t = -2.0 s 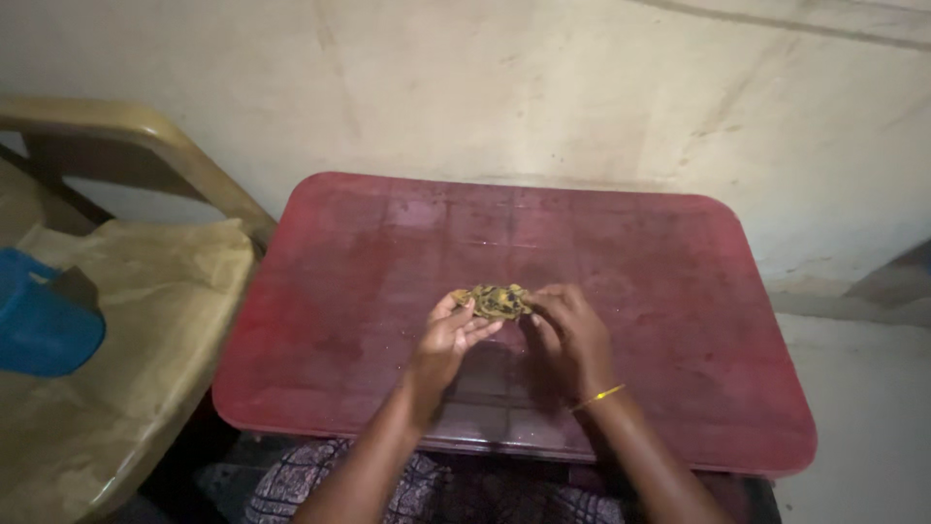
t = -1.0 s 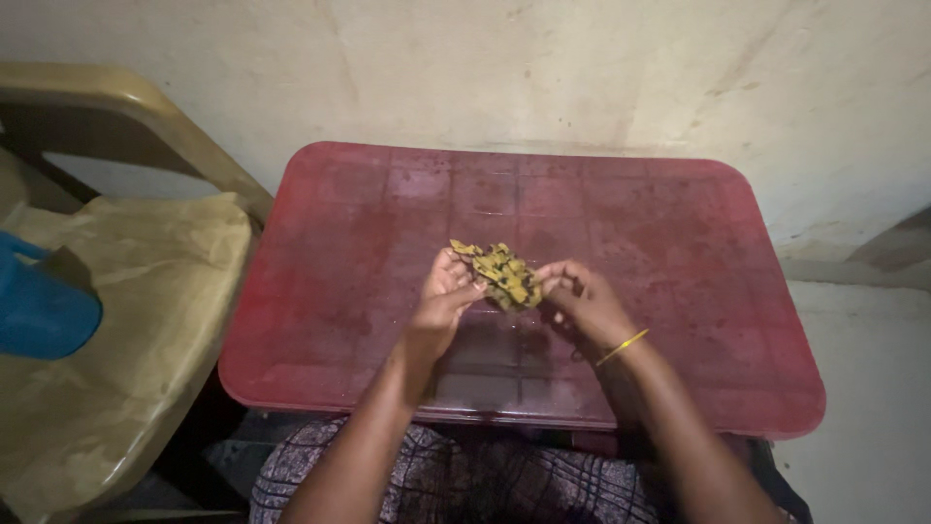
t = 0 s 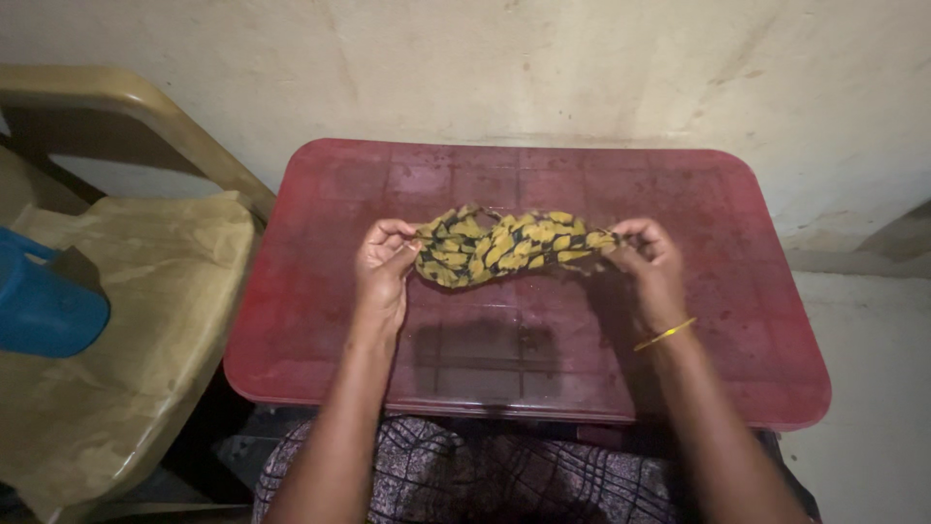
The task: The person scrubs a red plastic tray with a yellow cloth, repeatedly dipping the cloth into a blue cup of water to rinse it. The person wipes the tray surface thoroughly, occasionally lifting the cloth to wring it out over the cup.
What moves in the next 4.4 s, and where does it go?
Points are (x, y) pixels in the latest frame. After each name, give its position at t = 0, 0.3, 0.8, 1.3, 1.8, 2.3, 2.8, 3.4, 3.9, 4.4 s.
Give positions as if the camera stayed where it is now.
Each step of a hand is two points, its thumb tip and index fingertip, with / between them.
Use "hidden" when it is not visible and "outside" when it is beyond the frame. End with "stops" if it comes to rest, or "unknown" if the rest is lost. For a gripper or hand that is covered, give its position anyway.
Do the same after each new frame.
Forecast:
yellow and black patterned cloth: (506, 245) (583, 258) (659, 294) (421, 266) (434, 218) (786, 328) (395, 317) (575, 303) (336, 320) (380, 155)
left hand: (420, 244)/(411, 232) (470, 276)/(472, 251) (363, 245)/(365, 232) (287, 228)/(289, 225) (276, 234)/(276, 224) (296, 227)/(297, 216) (299, 235)/(304, 227) (288, 244)/(298, 233) (286, 242)/(288, 227) (382, 279)/(365, 236)
right hand: (609, 247)/(617, 232) (707, 231)/(719, 219) (659, 290)/(671, 280) (396, 266)/(403, 251) (448, 225)/(438, 232) (753, 359)/(761, 350) (398, 382)/(384, 357) (634, 280)/(648, 269) (341, 371)/(330, 347) (412, 190)/(397, 176)

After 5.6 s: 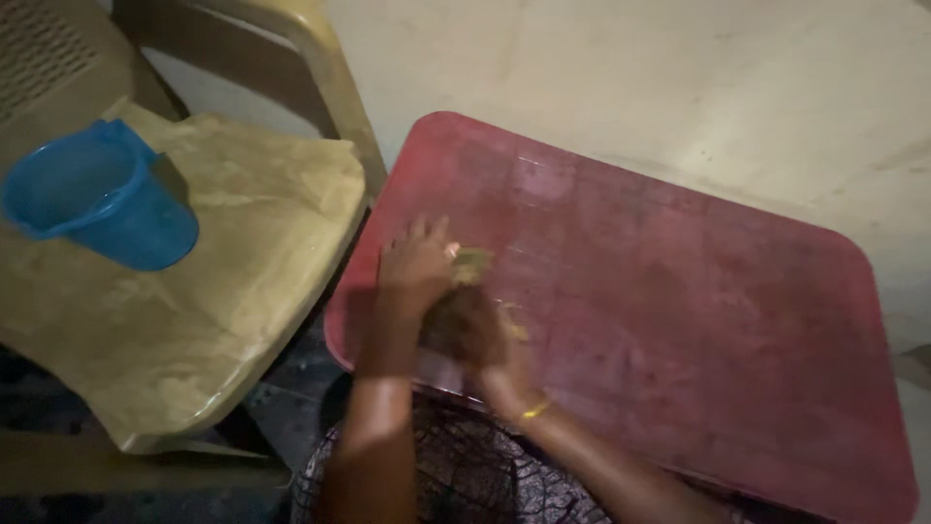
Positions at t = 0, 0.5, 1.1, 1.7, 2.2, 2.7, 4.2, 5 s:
yellow and black patterned cloth: (473, 279) (596, 220) (463, 207) (633, 443) (712, 359) (562, 274) (671, 351) (725, 303)
left hand: (455, 252)/(440, 223) (428, 234)/(406, 197) (426, 231)/(408, 191) (438, 243)/(432, 204) (458, 277)/(458, 250) (475, 274)/(476, 248) (467, 281)/(470, 261) (491, 280)/(498, 248)
right hand: (462, 339)/(454, 328) (656, 237)/(655, 220) (460, 233)/(461, 216) (681, 448)/(650, 417) (735, 339)/(714, 308) (544, 347)/(525, 317) (617, 393)/(614, 368) (793, 321)/(797, 312)

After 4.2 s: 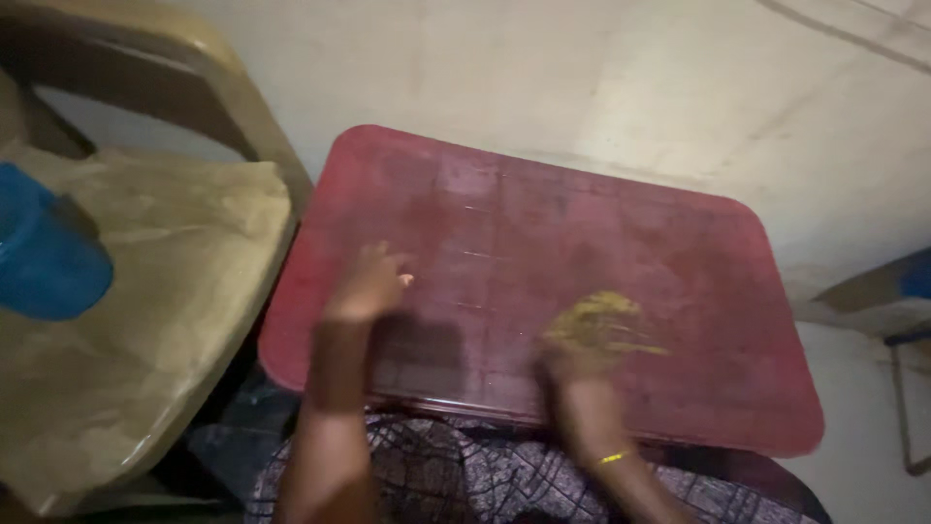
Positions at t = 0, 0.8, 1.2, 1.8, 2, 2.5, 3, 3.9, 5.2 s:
yellow and black patterned cloth: (599, 323) (651, 275) (580, 266) (741, 318) (764, 338) (563, 352) (624, 264) (524, 279) (537, 296)
left hand: (409, 279)/(410, 260) (430, 276)/(434, 244) (440, 277)/(448, 247) (434, 280)/(440, 251) (430, 278)/(434, 249) (430, 277)/(433, 252) (454, 283)/(463, 250) (510, 313)/(515, 284) (482, 271)/(482, 259)
right hand: (556, 368)/(552, 345) (707, 284)/(711, 276) (574, 296)/(564, 279) (758, 359)/(768, 352) (773, 397)/(778, 382) (556, 415)/(536, 398) (708, 269)/(708, 261) (651, 283)/(646, 269) (655, 302)/(647, 288)

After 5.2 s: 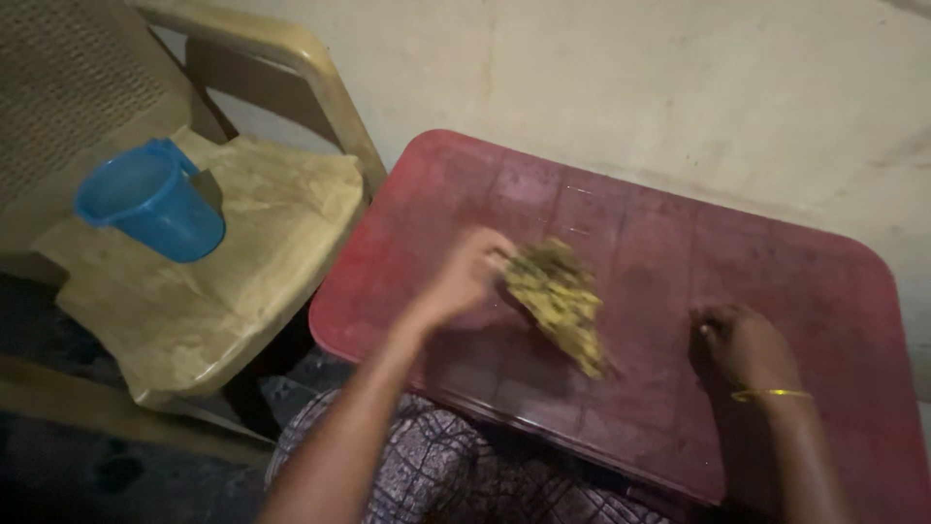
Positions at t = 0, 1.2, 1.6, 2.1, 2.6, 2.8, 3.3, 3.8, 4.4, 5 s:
yellow and black patterned cloth: (556, 298) (482, 170) (823, 238) (879, 465) (523, 338) (448, 304) (748, 295) (504, 237) (568, 411) (606, 333)
left hand: (502, 266)/(504, 254) (426, 223)/(420, 198) (446, 269)/(440, 244) (439, 265)/(437, 238) (419, 265)/(416, 240) (414, 267)/(411, 243) (414, 271)/(411, 248) (406, 244)/(388, 201) (394, 238)/(377, 193) (405, 246)/(398, 214)
right hand: (707, 328)/(701, 312) (481, 178)/(485, 173) (799, 258)/(805, 248) (882, 490)/(887, 476) (520, 380)/(508, 373) (444, 339)/(435, 333) (824, 312)/(840, 297) (468, 263)/(471, 255) (598, 436)/(592, 433) (645, 354)/(626, 316)

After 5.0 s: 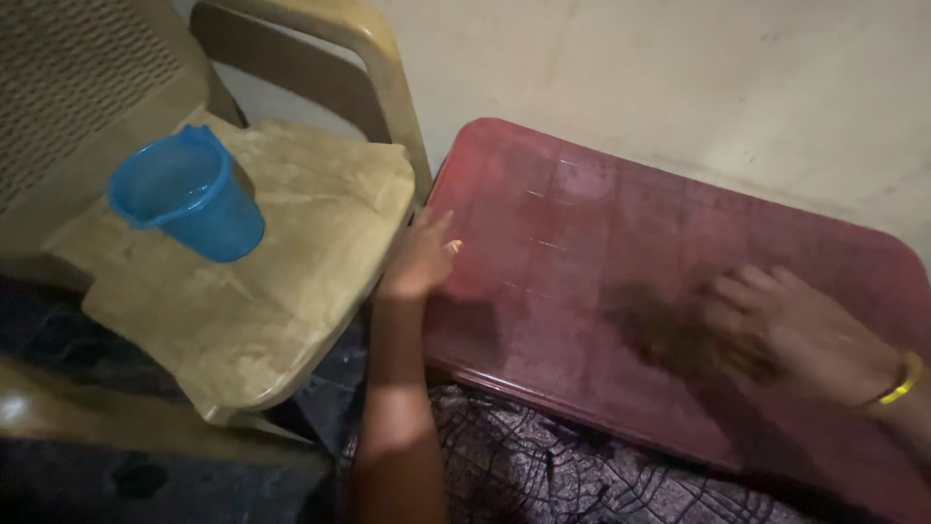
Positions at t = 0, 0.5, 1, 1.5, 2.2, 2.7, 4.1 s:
yellow and black patterned cloth: (691, 338) (507, 313) (434, 152) (422, 169) (410, 186) (416, 192) (453, 240)
blue plastic cup: (189, 196) (189, 196) (189, 196) (208, 208) (323, 97) (559, 140) (575, 153)
left hand: (459, 247)/(448, 212) (465, 220)/(440, 184) (387, 179)/(385, 178) (368, 193)/(372, 191) (406, 185)/(405, 186) (401, 185)/(406, 183) outside
right hand: (737, 359)/(711, 320) (529, 349)/(493, 332) (438, 133)/(420, 125) (252, 218)/(206, 196) (346, 133)/(365, 126) (573, 159)/(585, 156) (428, 280)/(449, 227)

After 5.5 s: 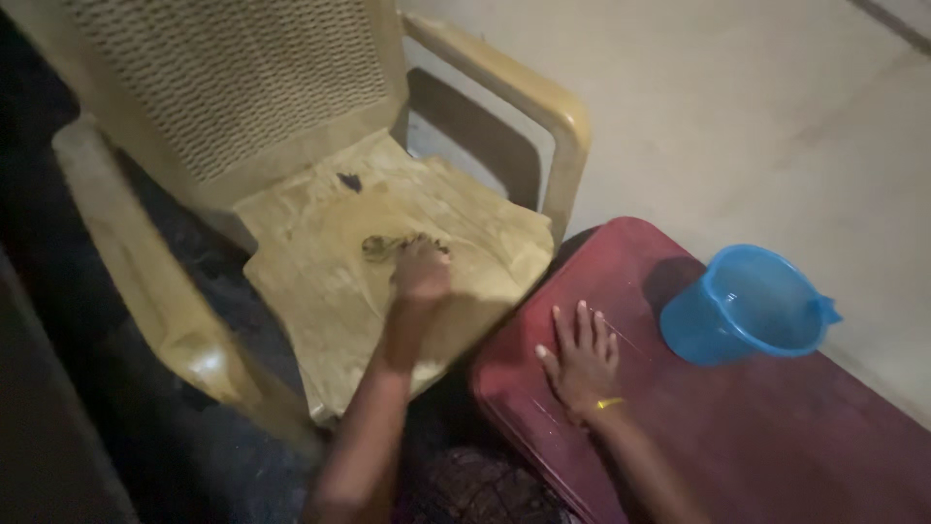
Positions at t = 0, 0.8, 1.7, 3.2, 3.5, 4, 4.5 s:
yellow and black patterned cloth: (400, 247) (352, 257) (475, 210) (453, 293) (668, 239) (780, 335) hidden
left hand: (448, 259)/(433, 248) (395, 261)/(359, 237) (481, 250)/(486, 225) (464, 309)/(458, 308) (648, 240)/(645, 223) (645, 297)/(657, 282) (575, 251)/(584, 244)
right hand: (537, 348)/(559, 307) (534, 351)/(553, 310) (542, 356)/(560, 315) (533, 348)/(554, 312) (525, 349)/(554, 312) (521, 349)/(541, 317) (722, 275)/(723, 264)

